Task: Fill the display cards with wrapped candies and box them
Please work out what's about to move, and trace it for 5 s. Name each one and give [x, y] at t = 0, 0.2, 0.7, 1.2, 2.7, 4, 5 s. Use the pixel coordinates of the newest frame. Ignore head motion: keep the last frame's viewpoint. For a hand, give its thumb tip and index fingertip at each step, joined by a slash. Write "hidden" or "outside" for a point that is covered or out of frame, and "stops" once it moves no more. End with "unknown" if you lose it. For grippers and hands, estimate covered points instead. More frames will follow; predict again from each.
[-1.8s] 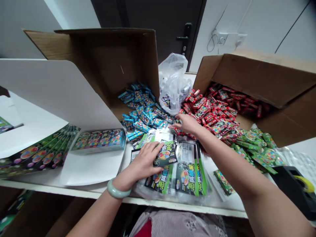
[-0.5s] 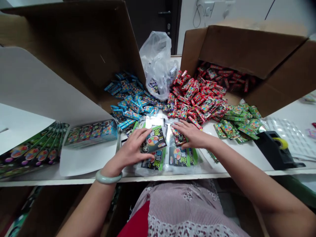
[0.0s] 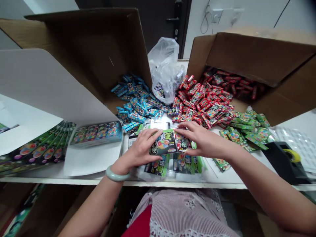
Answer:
black and green display card: [163, 142] [163, 141] [164, 146] [163, 142] [156, 138] [157, 144] [146, 142]
red wrapped candy: [182, 142] [184, 133] [182, 144] [183, 141] hidden hidden hidden
dark purple wrapped candy: hidden [171, 112] [171, 112] [171, 112] [171, 110] [188, 135] hidden
left hand: [162, 158]/[164, 131] [163, 158]/[163, 130] [163, 162]/[165, 134] [162, 158]/[162, 131] [158, 154]/[156, 127] [157, 157]/[157, 132] [152, 159]/[145, 130]
right hand: [187, 151]/[172, 132] [185, 144]/[174, 123] [184, 154]/[173, 132] [185, 150]/[176, 131] [175, 114]/[174, 112] [188, 144]/[183, 128] [163, 114]/[162, 115]

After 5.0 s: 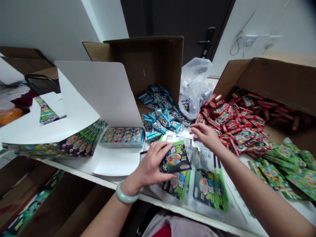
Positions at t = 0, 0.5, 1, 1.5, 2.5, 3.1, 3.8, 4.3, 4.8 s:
black and green display card: [174, 157] [166, 151] [178, 161] [188, 168] [198, 174] [211, 209] [203, 207] [203, 213] [204, 213]
blue wrapped candy: [177, 127] [187, 122] [203, 162] [213, 171] [213, 175] [216, 175] [206, 177] hidden hidden
left hand: [177, 177]/[176, 145] [167, 166]/[164, 138] [178, 176]/[181, 149] [184, 185]/[191, 155] [193, 190]/[196, 157] [206, 192]/[200, 164] [197, 192]/[194, 172] [194, 179]/[195, 176] [198, 178]/[194, 179]
right hand: [190, 130]/[187, 129] [188, 125]/[187, 123] [207, 158]/[207, 146] [225, 191]/[212, 168] [216, 193]/[208, 160] [228, 189]/[234, 176] [220, 194]/[222, 179] [213, 186]/[213, 179] [207, 182]/[211, 185]

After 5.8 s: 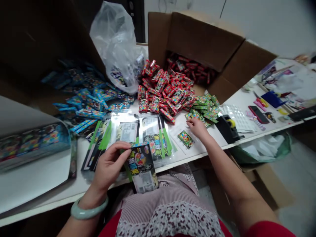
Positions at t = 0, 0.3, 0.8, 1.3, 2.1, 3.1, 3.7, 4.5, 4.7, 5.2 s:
black and green display card: [141, 168] [145, 166] [144, 168] [144, 172] outside hidden hidden hidden hidden hidden
white sticker sheet: [182, 136] [182, 136] [182, 136] [182, 136] hidden [190, 137] [201, 126] [191, 130] [192, 130] [190, 134]
green wrapped candy: [186, 139] [186, 139] [186, 139] [186, 139] [186, 139] [191, 140] [187, 146] stops
left hand: [130, 150]/[129, 150] [133, 149]/[133, 148] [135, 150]/[134, 148] [137, 150]/[140, 150] outside [186, 139]/[191, 131] [193, 121]/[188, 118] [182, 126]/[177, 126] [179, 126]/[175, 125] [179, 132]/[180, 125]
right hand: [186, 122]/[186, 124] [182, 121]/[184, 125] [186, 121]/[187, 126] [141, 146]/[147, 147] [149, 136]/[150, 133] [196, 137]/[194, 137] [214, 125]/[214, 125] [206, 133]/[211, 126] [205, 131]/[213, 122] [201, 133]/[200, 130]

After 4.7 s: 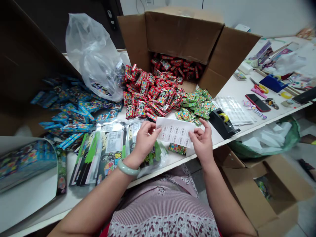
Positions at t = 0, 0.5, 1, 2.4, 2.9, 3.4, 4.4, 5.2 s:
white sticker sheet: [175, 132] [174, 137] [172, 142] [166, 156] [168, 160] [164, 157] [164, 151] [165, 155]
left hand: [161, 130]/[158, 129] [162, 136]/[164, 128] [161, 133]/[161, 133] [159, 140]/[159, 137] [159, 140]/[159, 142] [161, 143]/[161, 143] [160, 142]/[157, 144] [158, 141]/[156, 145]
right hand: [190, 132]/[199, 121] [186, 134]/[187, 131] [189, 134]/[188, 133] [182, 144]/[184, 143] [177, 144]/[181, 148] [175, 148]/[177, 145] [173, 144]/[177, 147] [174, 147]/[178, 150]

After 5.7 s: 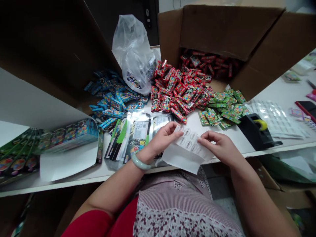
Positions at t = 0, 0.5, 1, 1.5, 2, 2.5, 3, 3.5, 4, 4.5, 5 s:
white sticker sheet: [187, 149] [182, 135] [196, 138] [195, 141] stops
green wrapped candy: hidden [201, 148] [209, 140] [202, 143] stops
black and green display card: hidden hidden hidden [137, 137] [129, 144] [104, 147] [109, 137] [126, 152] [137, 171] [134, 173] [125, 178]
left hand: [184, 134]/[180, 134] [176, 122]/[172, 120] [192, 127]/[192, 125] [169, 126]/[171, 120] [139, 149]/[128, 132] [108, 141]/[114, 134] [111, 132]/[115, 123] [124, 134]/[125, 122] [135, 149]/[136, 138] [132, 144]/[133, 142] [131, 148]/[133, 149]
right hand: [197, 141]/[201, 146] [199, 151]/[199, 143] [212, 146]/[214, 136] [205, 146]/[203, 141] [134, 134]/[134, 123] [115, 132]/[118, 131] [126, 120]/[131, 101] [142, 146]/[147, 141] [155, 148]/[157, 138] [149, 145]/[153, 142] [147, 147]/[151, 148]

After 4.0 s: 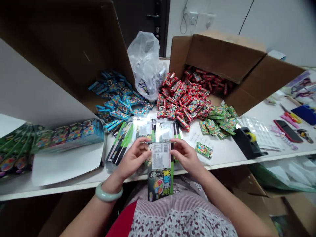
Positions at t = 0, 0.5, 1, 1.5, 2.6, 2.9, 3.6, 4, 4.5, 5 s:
black and green display card: [160, 170] [163, 170] [157, 174] [164, 172] [173, 168] [160, 172] [164, 166] [146, 136] [149, 137] [145, 141]
green wrapped candy: hidden hidden hidden hidden hidden hidden [213, 124] [214, 124] [198, 128] [175, 139]
left hand: [152, 150]/[151, 141] [152, 146]/[153, 144] [153, 149]/[155, 150] [156, 154]/[157, 150] [166, 145]/[164, 145] [160, 146]/[160, 148] [156, 143]/[155, 140] [129, 132]/[124, 127] [147, 138]/[141, 126] [169, 151]/[164, 127]
right hand: [171, 150]/[171, 142] [168, 147]/[171, 145] [167, 149]/[169, 150] [170, 150]/[170, 149] [195, 143]/[198, 144] [163, 144]/[167, 143] [168, 142]/[167, 144] [213, 127]/[216, 125] [201, 133]/[199, 128] [179, 148]/[175, 127]

